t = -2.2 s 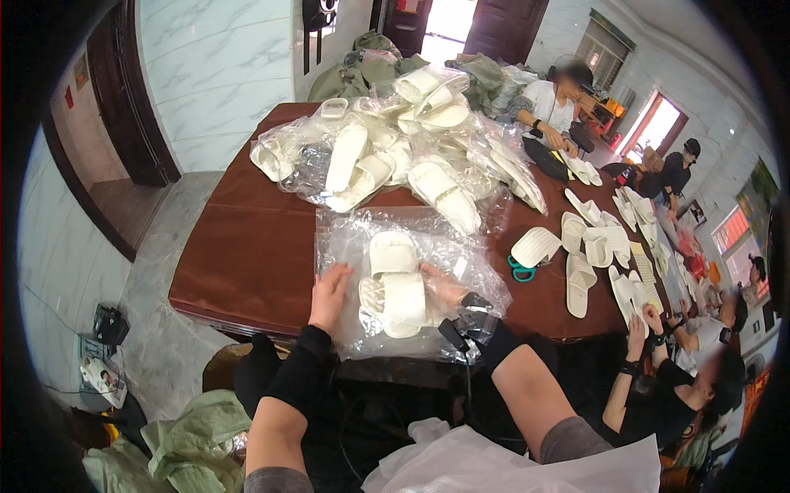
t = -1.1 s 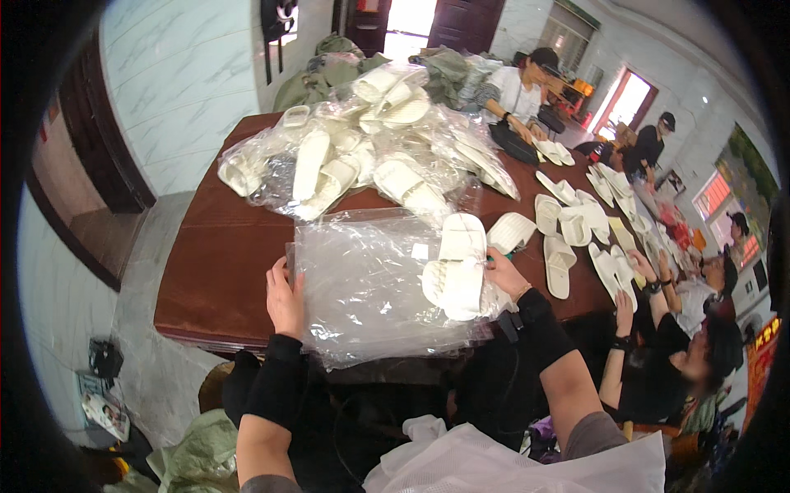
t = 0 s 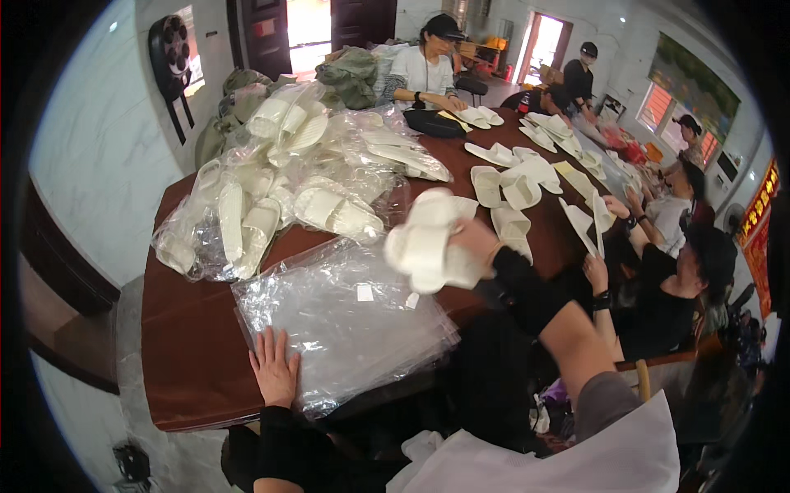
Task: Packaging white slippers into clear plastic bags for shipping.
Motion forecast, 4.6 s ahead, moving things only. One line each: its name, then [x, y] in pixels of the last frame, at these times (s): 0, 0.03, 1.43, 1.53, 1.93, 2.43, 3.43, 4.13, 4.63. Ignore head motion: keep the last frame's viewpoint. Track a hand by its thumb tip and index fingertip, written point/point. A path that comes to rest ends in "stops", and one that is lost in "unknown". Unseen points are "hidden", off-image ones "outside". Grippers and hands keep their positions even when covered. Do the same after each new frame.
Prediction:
pair of white slippers: [405, 155] [405, 155] [488, 194] [484, 190] [396, 199] [389, 267] [386, 243] [360, 263] [358, 298]
clear plastic bag: [401, 149] [401, 149] [485, 171] [482, 169] [425, 181] [401, 269] [395, 253] [397, 276] [371, 298]
left hand: [298, 355]/[284, 331] [299, 355]/[284, 330] [316, 319]/[305, 291] [317, 318]/[305, 290] [329, 298]/[320, 271] [317, 299]/[308, 272] unknown
right hand: [461, 235]/[459, 231] [471, 224]/[471, 219] [498, 111]/[502, 106] [493, 90]/[498, 93] [544, 139]/[544, 141] [505, 229]/[505, 223] [407, 249]/[405, 226] [403, 260]/[396, 235] [372, 288]/[367, 275]

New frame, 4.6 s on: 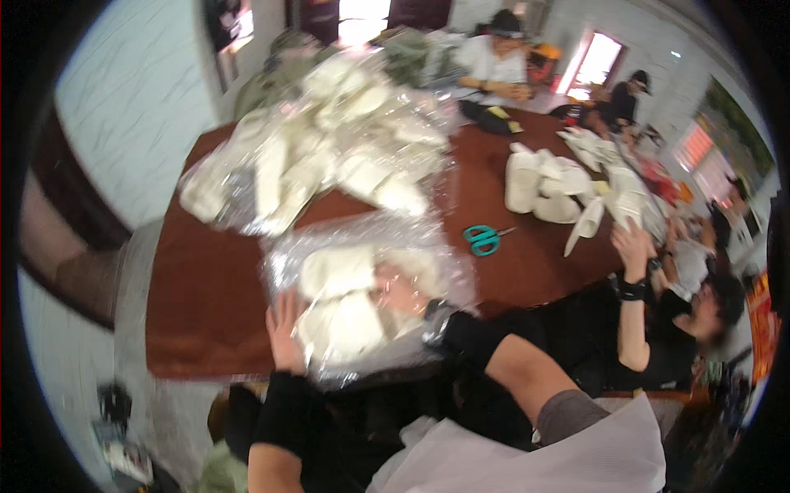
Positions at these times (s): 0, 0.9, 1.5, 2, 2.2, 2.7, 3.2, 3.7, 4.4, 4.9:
pair of white slippers: [355, 299] [373, 336] [453, 174] [438, 186] stops
clear plastic bag: [368, 299] [352, 344] [367, 335] [367, 335] [367, 335] [367, 335] [367, 335] [367, 335] [337, 349] [340, 347]
stack of clear plastic bags: [364, 302] [364, 302] [364, 302] [364, 302] [364, 302] [364, 302] [364, 302] [364, 302] [335, 353] [338, 351]
left hand: [314, 322]/[306, 295] [305, 377]/[292, 357] [296, 377]/[287, 359] [329, 347]/[322, 328] [384, 324]/[380, 302] [404, 322]/[403, 297] [386, 327]/[383, 302] [318, 359]/[307, 336] [282, 371]/[262, 352] [271, 376]/[264, 362]
right hand: [369, 289]/[364, 277] [379, 336]/[380, 328] [470, 216]/[466, 200] [566, 420]/[558, 414] [579, 447]/[567, 445] [576, 465]/[558, 467] [567, 468]/[553, 466] [562, 481]/[559, 472] [407, 334]/[415, 297] [411, 332]/[422, 292]

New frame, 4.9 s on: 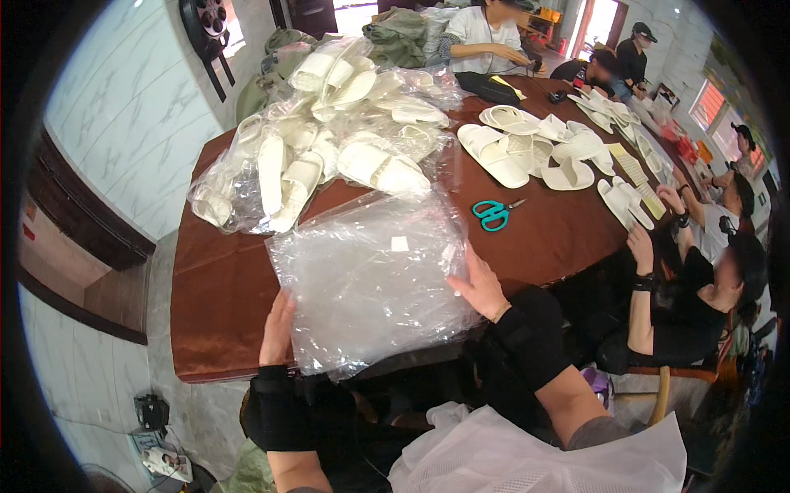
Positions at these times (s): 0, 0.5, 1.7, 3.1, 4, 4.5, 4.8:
white slipper: [383, 166] [383, 166] [384, 167] [397, 274] [378, 275] [378, 275] [378, 268]
white slipper: hidden hidden [389, 153] [375, 255] [376, 253] [375, 256] [434, 231]
clear plastic bag: [373, 281] [374, 284] [386, 271] hidden hidden hidden hidden
clear plastic bag: [397, 165] [397, 165] [399, 167] [418, 271] [426, 267] [410, 274] [417, 259]
left hand: [294, 298]/[290, 283] [301, 299]/[293, 280] [351, 297]/[336, 269] [346, 301]/[331, 280] [345, 302]/[331, 279] [345, 300]/[331, 277] [347, 298]/[332, 272]
right hand: [450, 281]/[471, 242] [449, 287]/[471, 237] [440, 208]/[439, 177] [486, 201]/[486, 209] [520, 202]/[497, 212] [401, 269]/[386, 248] [427, 220]/[418, 217]

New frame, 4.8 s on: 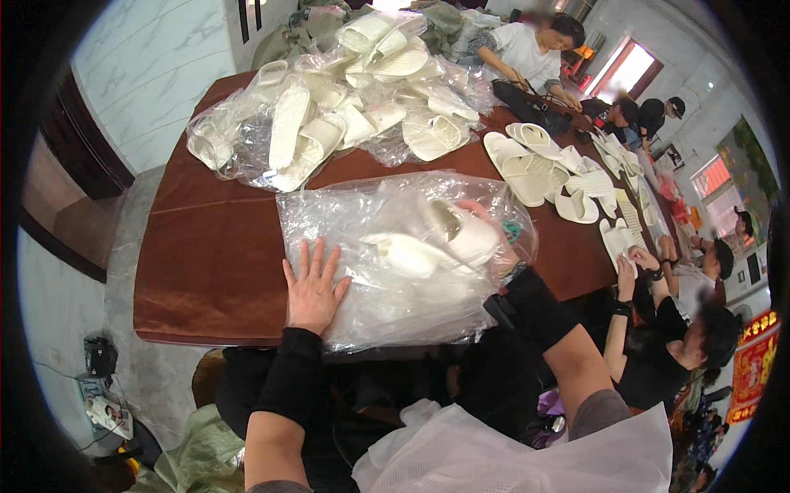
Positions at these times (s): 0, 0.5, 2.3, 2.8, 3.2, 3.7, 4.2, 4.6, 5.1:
white slipper: [413, 259] [395, 295] [395, 295] [395, 295] [395, 295] [395, 295] [395, 295] [395, 295] [394, 302]
white slipper: [457, 230] [409, 265] [391, 251] [388, 250] [383, 242] [396, 247] [392, 249] [397, 243] [396, 242]
clear plastic bag: [420, 253] [402, 291] [398, 275] [396, 271] stops
left hand: [347, 281]/[337, 248] [350, 278]/[342, 241] [332, 286]/[337, 259] [338, 282]/[338, 256] [337, 284]/[340, 259] [332, 285]/[336, 245] [340, 281]/[337, 246] stops
right hand: [461, 218]/[450, 213] [421, 246]/[419, 238] [408, 239]/[401, 220] [416, 247]/[398, 224] [402, 250]/[390, 222] [450, 261]/[451, 254] [443, 270]/[450, 269] [452, 267]/[449, 254] [435, 272]/[447, 250]

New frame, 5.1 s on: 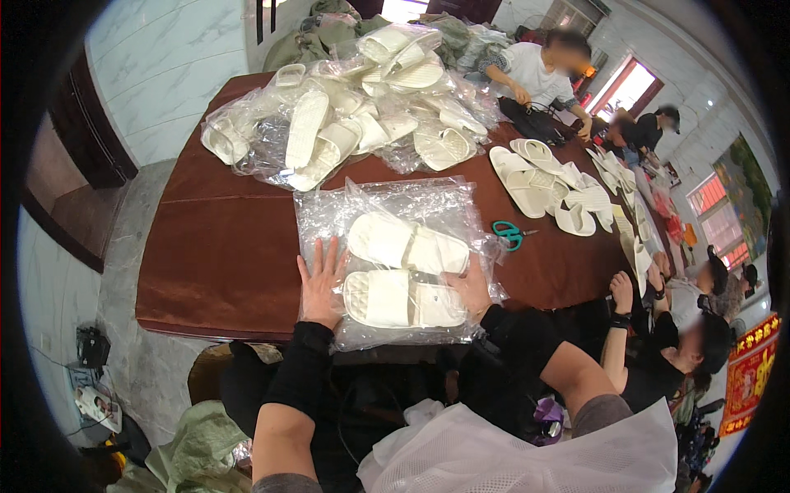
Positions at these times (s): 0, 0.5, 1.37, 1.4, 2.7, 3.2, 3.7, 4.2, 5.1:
clear plastic bag: [411, 270] [405, 272] [396, 278] [398, 277] [392, 262] stops
teal-handled scissors: [510, 234] [510, 234] [510, 234] [510, 234] [510, 234] [506, 238] [505, 249] [497, 266] [417, 289]
left hand: [356, 282]/[349, 247] [347, 274]/[335, 240] [327, 247]/[314, 224] [332, 256]/[320, 231] [334, 277]/[322, 251] [365, 281]/[377, 251] [367, 295]/[370, 289] [360, 273]/[359, 271] [363, 260]/[360, 260]
right hand: [443, 274]/[455, 255] [454, 248]/[454, 246] [440, 261]/[449, 257] [441, 260]/[450, 255] [472, 235]/[477, 236] [519, 247]/[516, 229] [503, 255]/[508, 245] [505, 275]/[514, 265] [423, 307]/[418, 271]

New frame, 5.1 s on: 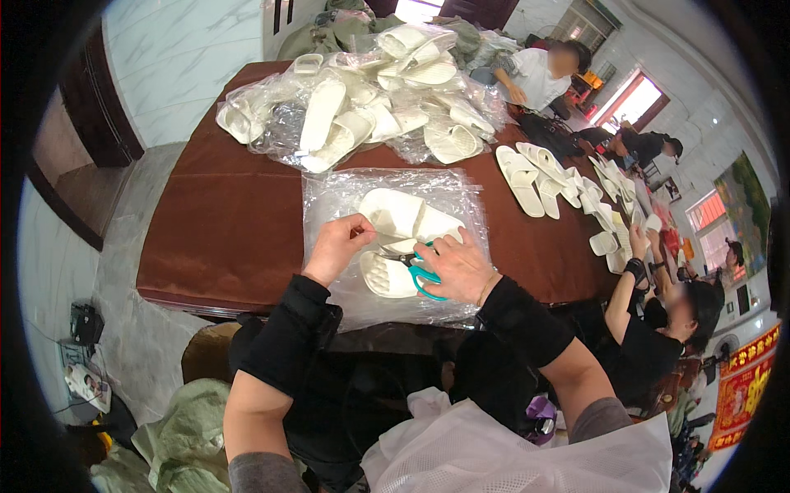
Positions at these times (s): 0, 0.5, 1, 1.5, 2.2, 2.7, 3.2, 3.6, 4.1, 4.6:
white slipper: [407, 274] [407, 274] [407, 274] [416, 268] [468, 257] [428, 234] [507, 190] [546, 197] stops
white slipper: [411, 218] [411, 218] [411, 218] [411, 218] [411, 218] [407, 220] [503, 176] [546, 191] stops
teal-handled scissors: [422, 267] [456, 247] [501, 247] [511, 242] stops
left hand: [372, 235]/[369, 235] [337, 216]/[339, 218] [176, 340]/[183, 335] [200, 305]/[186, 294] [371, 248]/[372, 218] [374, 250]/[379, 218] [370, 253]/[376, 218] [374, 255]/[380, 222] [350, 241]/[350, 212] [354, 241]/[350, 213]
right hand: [427, 284]/[425, 249] [458, 256]/[460, 231] [500, 248]/[502, 237] [455, 251]/[452, 252] [471, 280]/[477, 263] [436, 244]/[432, 230] [526, 200]/[531, 192] [448, 244]/[448, 212] [444, 246]/[441, 219] [483, 147]/[481, 137]

